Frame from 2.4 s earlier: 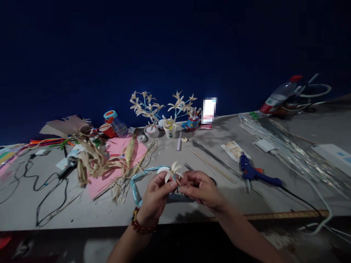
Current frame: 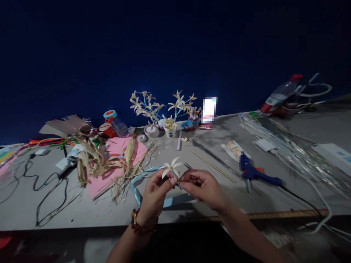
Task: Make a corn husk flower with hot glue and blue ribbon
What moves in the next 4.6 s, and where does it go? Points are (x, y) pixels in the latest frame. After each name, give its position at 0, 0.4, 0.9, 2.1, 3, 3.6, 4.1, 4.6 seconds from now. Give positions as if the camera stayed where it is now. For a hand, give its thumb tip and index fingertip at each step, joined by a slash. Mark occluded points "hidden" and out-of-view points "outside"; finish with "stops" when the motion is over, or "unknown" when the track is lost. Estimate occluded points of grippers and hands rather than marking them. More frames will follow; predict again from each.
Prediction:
corn husk flower on a thin stem: (171, 169) (170, 170) (169, 170) (176, 173) (173, 173) (169, 175) (164, 183) (168, 179)
light blue ribbon: (133, 185) (132, 182) (133, 184) (123, 194) (130, 186) (134, 184) (137, 189) (134, 190)
left hand: (175, 178)/(173, 179) (176, 182)/(173, 184) (176, 179)/(173, 179) (182, 180)/(179, 183) (178, 179)/(178, 180) (175, 179)/(175, 178) (170, 182)/(171, 183) (175, 184)/(175, 187)
right hand: (179, 184)/(180, 186) (178, 186)/(184, 190) (177, 185)/(181, 187) (185, 179)/(190, 185) (178, 191)/(184, 187) (182, 186)/(184, 186) (187, 192)/(182, 198) (187, 190)/(186, 193)

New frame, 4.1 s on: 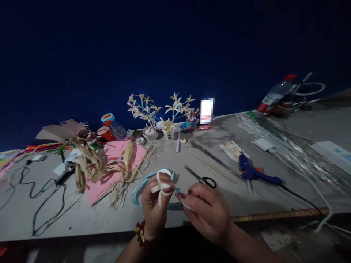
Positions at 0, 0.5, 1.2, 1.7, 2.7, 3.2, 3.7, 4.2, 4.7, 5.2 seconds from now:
corn husk flower on a thin stem: (163, 188) (166, 183) (168, 181) (170, 177) (173, 175) (169, 174) (169, 178) (168, 175) (170, 176) (165, 176)
light blue ribbon: (135, 194) (132, 196) (130, 198) (131, 199) (130, 199) (131, 199) (130, 199) (131, 199) (131, 201) (133, 202)
left hand: (168, 186)/(170, 187) (173, 188)/(174, 191) (175, 187)/(176, 189) (177, 187)/(175, 186) (177, 186)/(175, 187) (177, 185)/(175, 187) (177, 187)/(176, 189) (174, 183)/(174, 185) stops
right hand: (186, 197)/(181, 202) (186, 194)/(185, 197) (182, 191)/(188, 190) (182, 190)/(187, 192) (181, 191)/(190, 192) (181, 190)/(188, 190) (180, 193)/(189, 192) (181, 190)/(187, 193) (180, 192)/(190, 193) (184, 192)/(184, 196)

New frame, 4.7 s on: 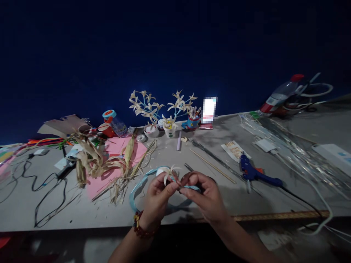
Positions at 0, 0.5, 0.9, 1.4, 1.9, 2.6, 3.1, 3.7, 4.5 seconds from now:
corn husk flower on a thin stem: (171, 174) (166, 173) (170, 175) (170, 176) (169, 181) (165, 198) (165, 200) (165, 190) (174, 174)
light blue ribbon: (132, 197) (133, 198) (130, 196) (132, 195) (136, 195) (140, 196) stops
left hand: (177, 184)/(176, 185) (175, 182)/(173, 184) (179, 185)/(179, 188) (179, 182)/(178, 183) (179, 184)/(182, 185) (184, 196)/(183, 198) (183, 197)/(186, 201) (183, 196)/(184, 196) (183, 180)/(180, 182)
right hand: (181, 190)/(191, 191) (185, 190)/(185, 194) (184, 191)/(194, 192) (187, 189)/(191, 196) (186, 188)/(194, 193) (198, 201)/(195, 210) (197, 204)/(195, 204) (188, 195)/(198, 198) (194, 181)/(190, 183)

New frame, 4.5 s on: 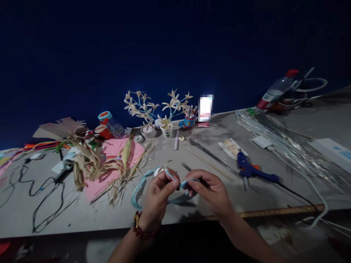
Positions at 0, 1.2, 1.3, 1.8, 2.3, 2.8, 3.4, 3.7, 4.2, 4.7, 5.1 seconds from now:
corn husk flower on a thin stem: (169, 175) (162, 175) (162, 174) (162, 176) (160, 177) (159, 177) (160, 182) (160, 183) (163, 176) (161, 176) (158, 181)
light blue ribbon: (134, 197) (128, 202) stops
left hand: (178, 181)/(176, 183) (175, 180)/(172, 177) (175, 179)/(173, 177) (175, 180)/(173, 179) (172, 179)/(171, 180) (171, 178)/(170, 177) (174, 182)/(174, 183) (175, 184)/(173, 184) (177, 183)/(175, 182) (175, 183)/(173, 182) (173, 181)/(172, 182)
right hand: (189, 181)/(185, 183) (184, 188)/(181, 182) (182, 186)/(179, 179) (182, 182)/(182, 185) (184, 183)/(180, 183) (184, 187)/(181, 183) (188, 194)/(182, 193) (187, 192)/(181, 193) (191, 191)/(185, 191) (186, 192)/(181, 195) (186, 196)/(179, 194)

